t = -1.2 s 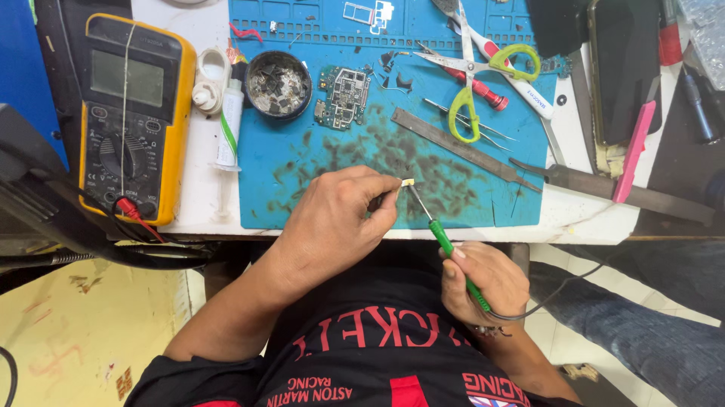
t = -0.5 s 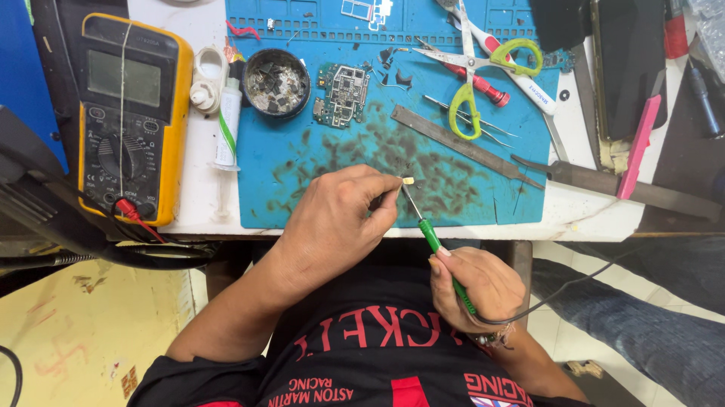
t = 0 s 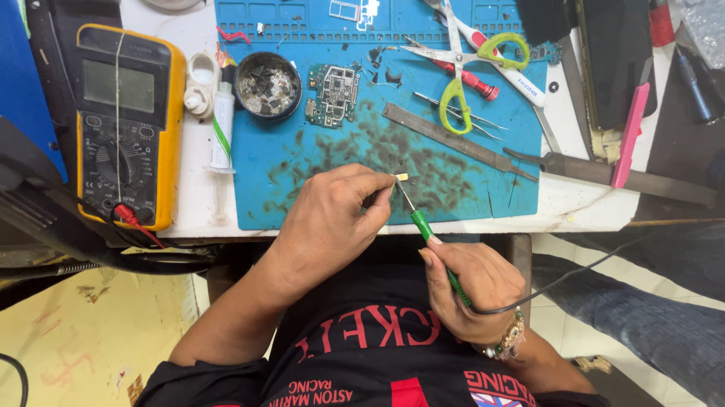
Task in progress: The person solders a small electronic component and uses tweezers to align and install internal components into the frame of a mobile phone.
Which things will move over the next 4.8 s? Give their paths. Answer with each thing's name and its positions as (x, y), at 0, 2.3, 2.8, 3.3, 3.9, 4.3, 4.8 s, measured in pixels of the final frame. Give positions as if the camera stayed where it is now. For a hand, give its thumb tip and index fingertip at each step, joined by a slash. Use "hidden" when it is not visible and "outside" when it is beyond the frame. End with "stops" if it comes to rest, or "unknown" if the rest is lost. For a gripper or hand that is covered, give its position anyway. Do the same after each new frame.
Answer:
green-handled soldering iron: (432, 240) (578, 216) hidden hidden hidden hidden hidden
small gold electronic component: (401, 177) (440, 190) (412, 175) (423, 177) hidden hidden hidden
opened mobile phone: hidden hidden hidden hidden hidden (446, 199) (389, 179)
left hand: (387, 192)/(393, 179) (430, 232)/(425, 161) (402, 207)/(394, 157) (421, 187)/(418, 165) (412, 206)/(416, 197) (338, 237)/(337, 228) (358, 275)/(363, 249)
right hand: (426, 250)/(436, 245) (560, 186)/(561, 181) unknown

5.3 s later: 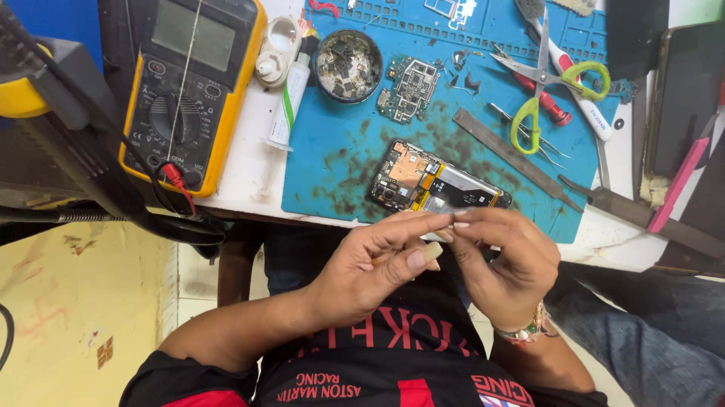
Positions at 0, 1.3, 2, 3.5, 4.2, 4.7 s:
small gold electronic component: (449, 230) hidden hidden hidden (462, 185) (429, 214)
opened mobile phone: (439, 187) (438, 202) (441, 198) (446, 198) (437, 196) (425, 189)
left hand: (423, 260)/(448, 219) (428, 217)/(409, 178) (426, 211)/(411, 177) (423, 207)/(416, 167) (424, 224)/(429, 191) (419, 234)/(423, 217)
right hand: (452, 229)/(466, 224) (429, 168)/(436, 157) (432, 163)/(439, 151) (468, 151)/(480, 148) (474, 188)/(476, 163) (446, 222)/(463, 208)

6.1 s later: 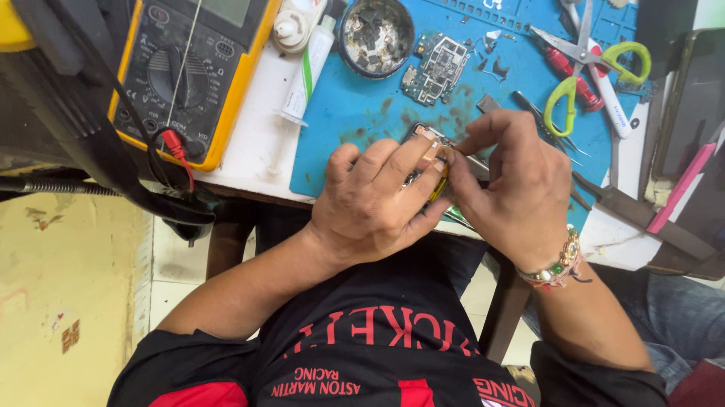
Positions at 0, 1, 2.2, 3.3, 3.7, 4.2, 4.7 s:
opened mobile phone: (444, 175) (483, 199) (479, 226) (488, 204) (486, 195) (477, 199) (480, 195)
left hand: (444, 199)/(437, 161) (465, 241)/(459, 164) (468, 257)/(479, 181) (471, 250)/(474, 162) (475, 246)/(471, 162) (478, 248)/(470, 160) (473, 240)/(465, 164)
right hand: (456, 155)/(480, 133) (540, 184)/(562, 170) (434, 310)/(518, 175) (482, 258)/(526, 181) (474, 258)/(503, 163) (468, 257)/(490, 154) (477, 248)/(484, 150)

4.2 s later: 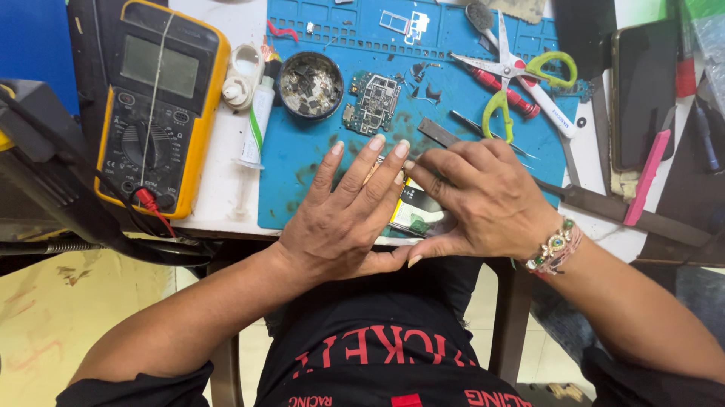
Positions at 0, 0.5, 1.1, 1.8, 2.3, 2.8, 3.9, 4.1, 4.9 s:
metal tweezers: (492, 135) (492, 135) (492, 135) (492, 135) (492, 135) (492, 135) (460, 159) (458, 164) (447, 180)
left hand: (419, 249)/(396, 171) (416, 243)/(394, 175) (416, 247)/(394, 174) (413, 245)/(387, 180) (414, 247)/(391, 181) (420, 239)/(396, 175) (391, 228)/(366, 173) stops
right hand: (410, 259)/(411, 163) (417, 250)/(407, 160) (417, 216)/(418, 141) (404, 157)/(411, 146) (424, 165)/(426, 149) (607, 149)/(614, 137) (421, 164)/(432, 155) (412, 163)/(423, 157) (411, 181)/(420, 171)

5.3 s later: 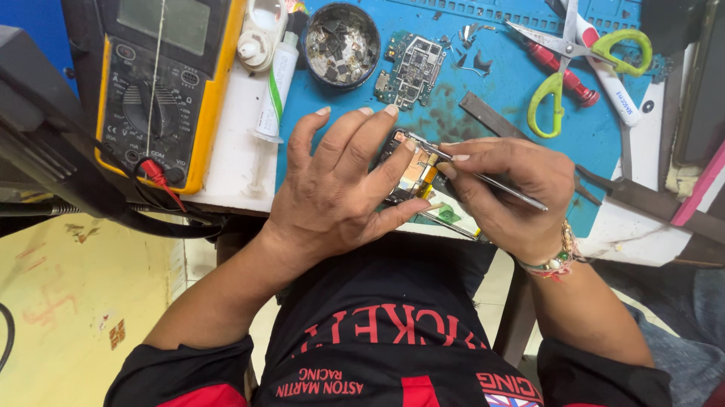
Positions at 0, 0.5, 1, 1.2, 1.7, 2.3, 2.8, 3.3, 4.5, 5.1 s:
opened mobile phone: (432, 184) (432, 184) (433, 185) (432, 185) (434, 185) (436, 185) (444, 187) (435, 181) (447, 190) (445, 193)
metal tweezers: (480, 175) (485, 165) (483, 166) (483, 165) (487, 164) (486, 165) (526, 161) (475, 190) (654, 254) (521, 185)
left hand: (428, 206)/(403, 146) (421, 204)/(402, 146) (420, 202)/(403, 148) (421, 200)/(404, 148) (420, 199)/(406, 150) (421, 197)/(401, 150) (419, 194)/(407, 138) (417, 191)/(406, 138) (419, 196)/(411, 141) (440, 216)/(434, 155)
right hand: (452, 167)/(464, 160) (454, 164)/(468, 154) (453, 163)/(466, 155) (453, 165)/(466, 156) (455, 164)/(469, 155) (454, 163)/(467, 155) (484, 151)/(499, 145) (472, 180)/(447, 141) (575, 201)/(563, 167) (488, 177)/(498, 147)

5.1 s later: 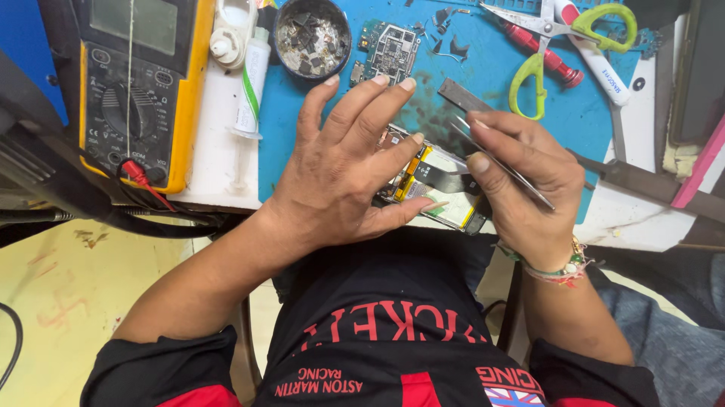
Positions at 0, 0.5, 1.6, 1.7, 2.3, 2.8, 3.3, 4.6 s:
metal tweezers: (504, 165) (498, 165) (495, 165) (495, 166) (497, 168) (500, 164) (505, 163) (561, 194)
right hand: (472, 159)/(479, 127) (466, 159)/(466, 141) (460, 159)/(461, 139) (460, 159)/(462, 139) (463, 160)/(464, 143) (467, 155)/(467, 139) (468, 154)/(470, 141) (520, 183)/(523, 174)

